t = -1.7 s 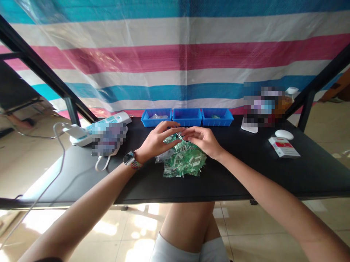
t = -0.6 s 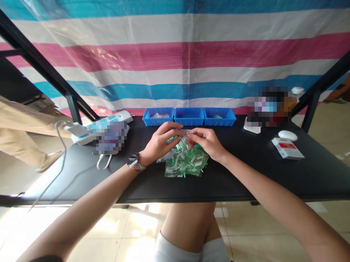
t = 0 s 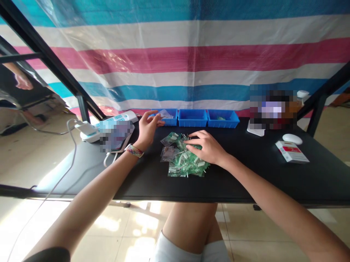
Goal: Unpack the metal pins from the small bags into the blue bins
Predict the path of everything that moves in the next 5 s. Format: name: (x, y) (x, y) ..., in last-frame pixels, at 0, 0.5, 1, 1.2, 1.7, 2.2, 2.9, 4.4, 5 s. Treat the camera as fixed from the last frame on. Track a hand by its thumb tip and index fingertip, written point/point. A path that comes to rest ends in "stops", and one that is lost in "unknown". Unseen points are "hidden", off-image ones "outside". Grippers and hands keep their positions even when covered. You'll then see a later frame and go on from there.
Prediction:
small green plastic bag: hidden (189, 143) (190, 144) (189, 141) (189, 132) (184, 133) (186, 130) (221, 117) (221, 117)
small green plastic bag: (168, 140) (168, 140) (168, 140) (168, 140) hidden hidden hidden (173, 135) (169, 131)
left hand: (161, 114)/(158, 112) (165, 118)/(162, 110) (169, 123)/(169, 117) (169, 123)/(169, 118) (187, 137)/(187, 133) (182, 127)/(183, 127) (184, 133)/(180, 138) (175, 138)/(176, 133) (170, 133)/(172, 127)
right hand: (188, 146)/(184, 144) (189, 146)/(187, 146) (188, 145)/(190, 146) (188, 138)/(191, 139) (194, 127)/(195, 128) (191, 136)/(184, 134) (191, 134)/(190, 127) (202, 129)/(197, 122) (198, 133)/(191, 128)

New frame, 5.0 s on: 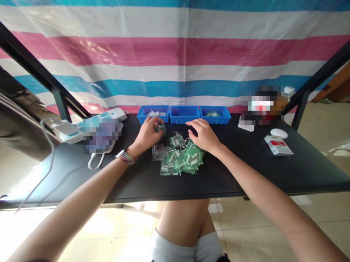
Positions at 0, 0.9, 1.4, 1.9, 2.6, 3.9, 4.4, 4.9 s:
small green plastic bag: (160, 129) (180, 131) (173, 128) (212, 103) (212, 114) (212, 114) hidden hidden
small green plastic bag: (174, 141) (174, 141) (174, 141) (174, 141) (172, 134) (175, 134) (215, 104) (214, 109)
left hand: (161, 131)/(163, 124) (174, 136)/(181, 132) (175, 132)/(174, 137) (172, 136)/(174, 132) (174, 137)/(172, 126) (176, 131)/(173, 141) (163, 130)/(165, 127) (158, 137)/(155, 135)
right hand: (190, 130)/(183, 126) (181, 130)/(183, 136) (182, 139)/(168, 132) (214, 108)/(211, 104) (191, 128)/(185, 122) (183, 138)/(170, 133) (215, 108)/(215, 101) (208, 115)/(205, 111)

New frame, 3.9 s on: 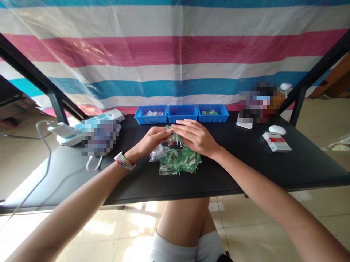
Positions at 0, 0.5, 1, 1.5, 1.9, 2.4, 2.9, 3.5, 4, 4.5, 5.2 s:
small green plastic bag: (172, 133) (213, 103) (212, 107) (211, 112) (211, 112) hidden hidden hidden hidden hidden hidden
small clear plastic bag: hidden (155, 140) (153, 138) (176, 130) (181, 125) (178, 127) (153, 113) hidden hidden hidden hidden
thin metal pin: hidden hidden hidden hidden hidden hidden hidden (182, 139) (181, 132) (177, 130) (177, 129)
left hand: (173, 131)/(171, 141) (161, 130)/(163, 127) (156, 138)/(153, 135) (179, 129)/(176, 128) (173, 131)/(180, 120) (172, 127)/(173, 124) (147, 110)/(144, 110) (169, 131)/(171, 127) (176, 135)/(176, 135) (174, 129)/(171, 135) (174, 130)/(172, 134)
right hand: (182, 138)/(168, 133) (213, 106)/(213, 100) (206, 114)/(203, 110) (182, 133)/(172, 130) (182, 127)/(181, 128) (182, 127)/(181, 132) (186, 139)/(185, 141) (185, 139)/(184, 141) (184, 131)/(187, 135) (179, 131)/(182, 130) (180, 131)/(184, 129)

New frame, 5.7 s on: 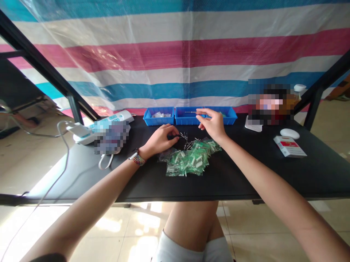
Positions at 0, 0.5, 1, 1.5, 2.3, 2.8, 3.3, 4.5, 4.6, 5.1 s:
blue plastic bin: (188, 116) (188, 116) (188, 116) (188, 116) (188, 116) (188, 116) (188, 116) (187, 128) (188, 128) (187, 121)
thin metal pin: (180, 136) (177, 134) (182, 135) (183, 131) (183, 132) (195, 117) hidden hidden hidden hidden
left hand: (179, 138)/(179, 136) (175, 138)/(175, 136) (180, 133)/(175, 134) (182, 134)/(177, 133) (180, 131)/(178, 138) (177, 137)/(178, 138) (178, 136)/(177, 137) (174, 129)/(172, 135) stops
right hand: (196, 117)/(196, 113) (195, 125)/(190, 126) (185, 137)/(184, 138) (186, 130)/(190, 134) (186, 135)/(189, 135) (201, 114)/(201, 120) (189, 131)/(187, 129) (197, 135)/(190, 135) (197, 137)/(190, 137) (194, 128)/(187, 128)

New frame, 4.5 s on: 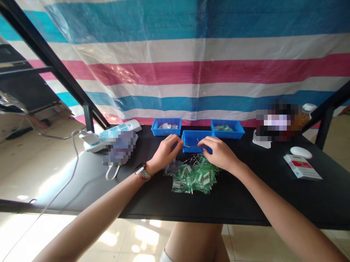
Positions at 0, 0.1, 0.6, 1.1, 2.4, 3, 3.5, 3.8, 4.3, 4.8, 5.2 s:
blue plastic bin: (196, 141) (196, 142) (195, 134) (194, 143) (199, 142) (193, 135) (198, 132) (197, 129) stops
blue plastic bin: (227, 129) (227, 129) (227, 129) (227, 129) (234, 134) (235, 135) (235, 135) (235, 135) (235, 135) (235, 135) (230, 128)
left hand: (183, 142)/(180, 148) (184, 143)/(179, 150) (184, 143)/(179, 150) (183, 142)/(182, 147) (185, 146)/(185, 149) (183, 143)/(183, 147) (174, 136)/(174, 140) (173, 136)/(174, 138) (176, 137)/(177, 140) stops
right hand: (205, 149)/(198, 149) (205, 151)/(199, 150) (202, 141)/(195, 141) (204, 150)/(199, 151) (221, 148)/(213, 139) (203, 141)/(200, 142) (206, 138)/(203, 138) (202, 135)/(200, 135) (202, 133)/(199, 133) (224, 141)/(219, 133) (221, 135)/(217, 135)

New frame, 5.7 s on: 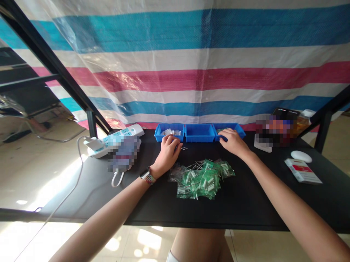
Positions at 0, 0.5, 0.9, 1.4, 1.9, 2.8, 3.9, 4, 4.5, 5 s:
thin metal pin: (185, 148) (185, 148) (185, 148) (185, 148) (195, 154) (197, 159) (201, 146) (206, 132) hidden hidden
thin metal pin: (182, 149) (182, 149) (182, 149) (182, 149) (182, 149) (182, 149) (182, 149) (182, 149) (184, 152) (196, 157)
left hand: (181, 145)/(183, 145) (181, 144)/(182, 146) (179, 142)/(178, 147) (180, 143)/(180, 146) (192, 151)/(187, 158) (195, 153)/(192, 165) (186, 149)/(188, 149) (181, 151)/(186, 148) (183, 153)/(185, 153) (196, 157)/(193, 153)
right hand: (221, 138)/(216, 137) (221, 139)/(216, 138) (220, 139)/(216, 138) (220, 139)/(216, 137) (200, 156)/(197, 158) (200, 159)/(201, 161) (205, 146)/(207, 147) (210, 134)/(210, 135) (210, 145)/(208, 146) (199, 158)/(199, 160)

